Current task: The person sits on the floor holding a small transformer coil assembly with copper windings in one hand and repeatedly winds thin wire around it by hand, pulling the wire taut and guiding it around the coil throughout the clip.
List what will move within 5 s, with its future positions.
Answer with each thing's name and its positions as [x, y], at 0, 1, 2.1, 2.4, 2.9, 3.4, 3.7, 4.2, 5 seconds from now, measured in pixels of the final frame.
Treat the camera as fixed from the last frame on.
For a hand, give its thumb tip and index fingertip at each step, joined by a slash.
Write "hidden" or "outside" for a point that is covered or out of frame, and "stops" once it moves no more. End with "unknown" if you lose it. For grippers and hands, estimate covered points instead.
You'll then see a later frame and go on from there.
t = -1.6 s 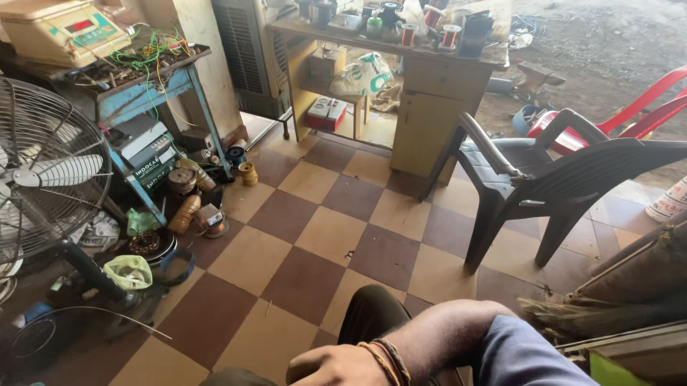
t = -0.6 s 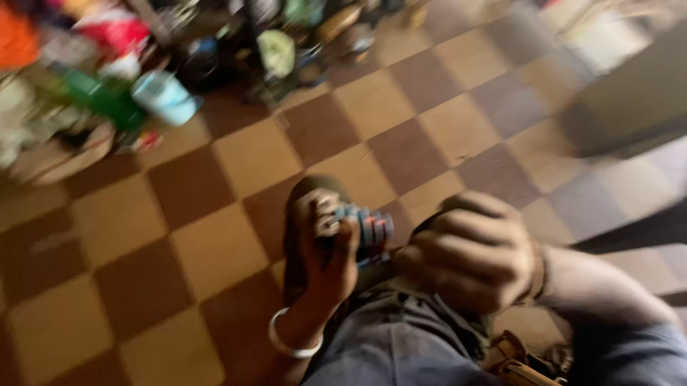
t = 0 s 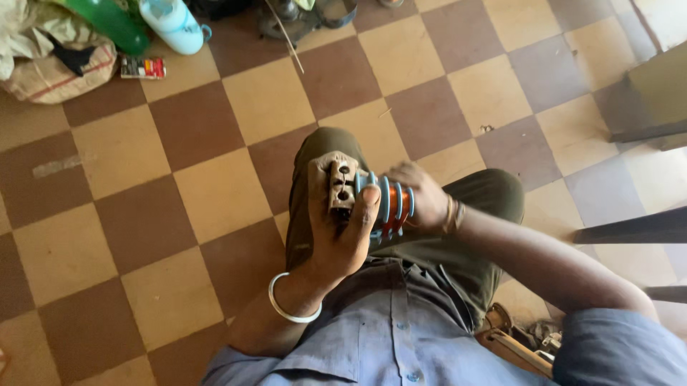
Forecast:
thin copper wire strand: hidden [388, 252] [377, 262] hidden hidden hidden [375, 249] [376, 258] hidden
left hand: [370, 191]/[354, 176] [376, 180]/[356, 174] [363, 183]/[344, 169] [370, 195]/[358, 180] [371, 191]/[357, 181] [371, 191]/[357, 182] [358, 184]/[342, 176] [359, 185]/[344, 176] [370, 187]/[356, 177]
right hand: [390, 204]/[377, 185] [406, 277]/[392, 264] [400, 289]/[401, 281] [410, 144]/[394, 132] [429, 192]/[409, 170] [422, 193]/[411, 175] [391, 279]/[387, 271] [399, 282]/[385, 272] [390, 203]/[374, 191]

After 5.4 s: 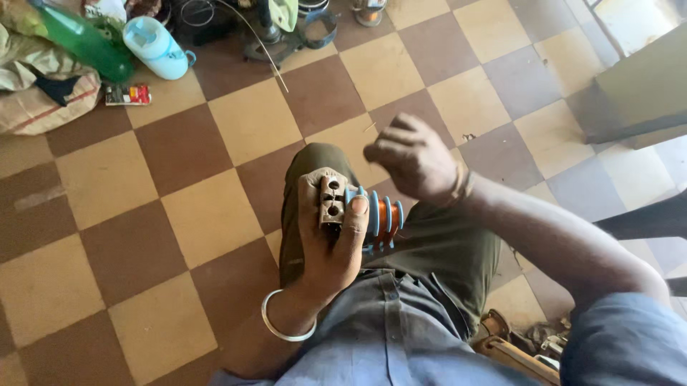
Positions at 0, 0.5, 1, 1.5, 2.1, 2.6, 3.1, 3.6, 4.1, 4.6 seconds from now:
blue coil former with copper windings and metal handle: [375, 216] [370, 215] [367, 215] [370, 216] [357, 213] [361, 217] [370, 221] [366, 202] [362, 202] [355, 201]
left hand: [358, 199]/[345, 191] [355, 197]/[342, 193] [351, 201]/[339, 192] [354, 199]/[343, 190] [344, 195]/[331, 189] [347, 200]/[333, 190] [356, 203]/[343, 194] [356, 183]/[335, 174] [348, 191]/[347, 170] [335, 183]/[337, 174]
right hand: [376, 180]/[369, 168] [374, 201]/[366, 187] [373, 190]/[360, 180] [372, 208]/[368, 194] [380, 275]/[363, 266] [362, 218]/[348, 211] [365, 175]/[356, 166] [348, 228]/[338, 201] [406, 229]/[393, 215] [398, 279]/[392, 273]

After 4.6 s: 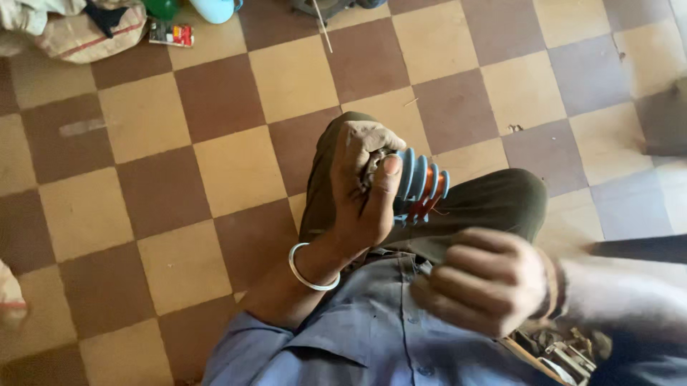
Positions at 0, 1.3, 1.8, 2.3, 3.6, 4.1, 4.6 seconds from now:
blue coil former with copper windings and metal handle: [412, 182] [409, 190] [392, 188] [392, 192] [400, 184] [386, 180] [388, 182]
thin copper wire strand: hidden hidden hidden hidden [397, 246] [382, 242] hidden
left hand: [395, 159]/[397, 149] [391, 163]/[391, 150] [374, 161]/[377, 149] [370, 164]/[374, 151] [378, 159]/[381, 150] [362, 155]/[366, 145] [366, 159]/[369, 146]
right hand: [437, 268]/[433, 261] [395, 222]/[388, 205] [391, 220]/[390, 202] [388, 225]/[380, 211] [436, 284]/[423, 271] [400, 274]/[389, 263] [387, 253]/[378, 244]

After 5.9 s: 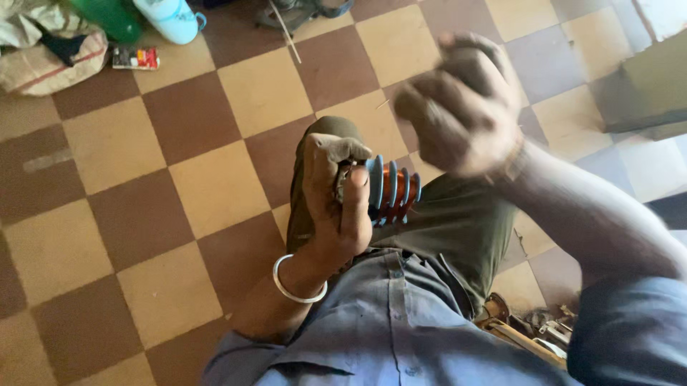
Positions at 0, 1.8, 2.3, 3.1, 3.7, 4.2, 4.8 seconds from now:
blue coil former with copper windings and metal handle: [386, 188] [361, 185] [361, 185] [366, 187] [375, 187] stops
left hand: [361, 167]/[364, 156] [338, 161]/[339, 150] [335, 164]/[338, 151] [342, 170]/[345, 156] stops
right hand: [413, 130]/[402, 122] [359, 239]/[349, 223] [377, 235]/[355, 228] [412, 185]/[395, 175] [384, 114]/[372, 104] [389, 132]/[378, 120] [375, 166]/[359, 142]

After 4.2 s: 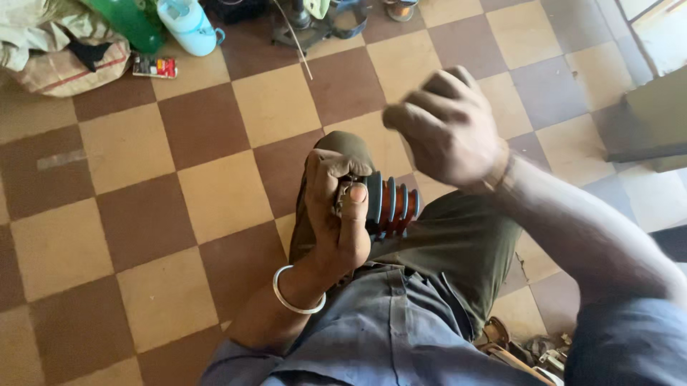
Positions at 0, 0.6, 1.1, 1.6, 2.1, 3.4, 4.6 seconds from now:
blue coil former with copper windings and metal handle: [385, 204] [381, 204] [381, 203] [391, 206] [390, 207] [368, 199] [387, 203]
thin copper wire strand: hidden hidden hidden hidden hidden [371, 262] [409, 156]
left hand: [360, 183]/[362, 171] [358, 183]/[360, 172] [359, 184]/[362, 172] [370, 186]/[370, 172] [366, 187]/[370, 175] [342, 178]/[349, 169] [359, 186]/[365, 174]
right hand: [399, 149]/[389, 138] [383, 182]/[368, 157] [383, 140]/[375, 126] [397, 136]/[381, 128] [396, 145]/[386, 135] [402, 283]/[392, 274] [395, 102]/[387, 106]

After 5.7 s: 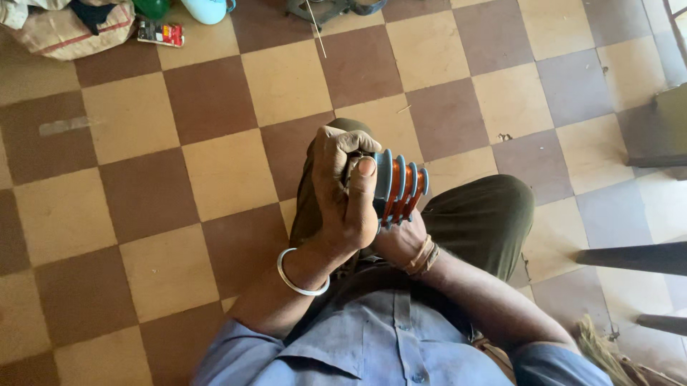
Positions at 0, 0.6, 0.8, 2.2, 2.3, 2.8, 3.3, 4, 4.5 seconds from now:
blue coil former with copper windings and metal handle: [393, 186] [393, 181] [403, 184] [395, 198] [371, 188] [389, 189] [386, 189] [370, 187] [372, 190]
thin copper wire strand: hidden hidden [422, 148] hidden hidden hidden hidden [375, 239] hidden
left hand: [369, 160]/[371, 151] [368, 151]/[372, 143] [380, 156]/[383, 148] [371, 170]/[377, 160] [342, 164]/[351, 155] [360, 165]/[366, 155] [359, 165]/[368, 152] [342, 163]/[350, 153] [343, 163]/[351, 155]
right hand: [360, 213]/[357, 194] [439, 250]/[432, 237] [420, 91]/[420, 87] [390, 155]/[380, 134] [385, 249]/[361, 237] [378, 211]/[363, 189] [383, 192]/[370, 160] [390, 269]/[377, 262] [374, 250]/[362, 238]

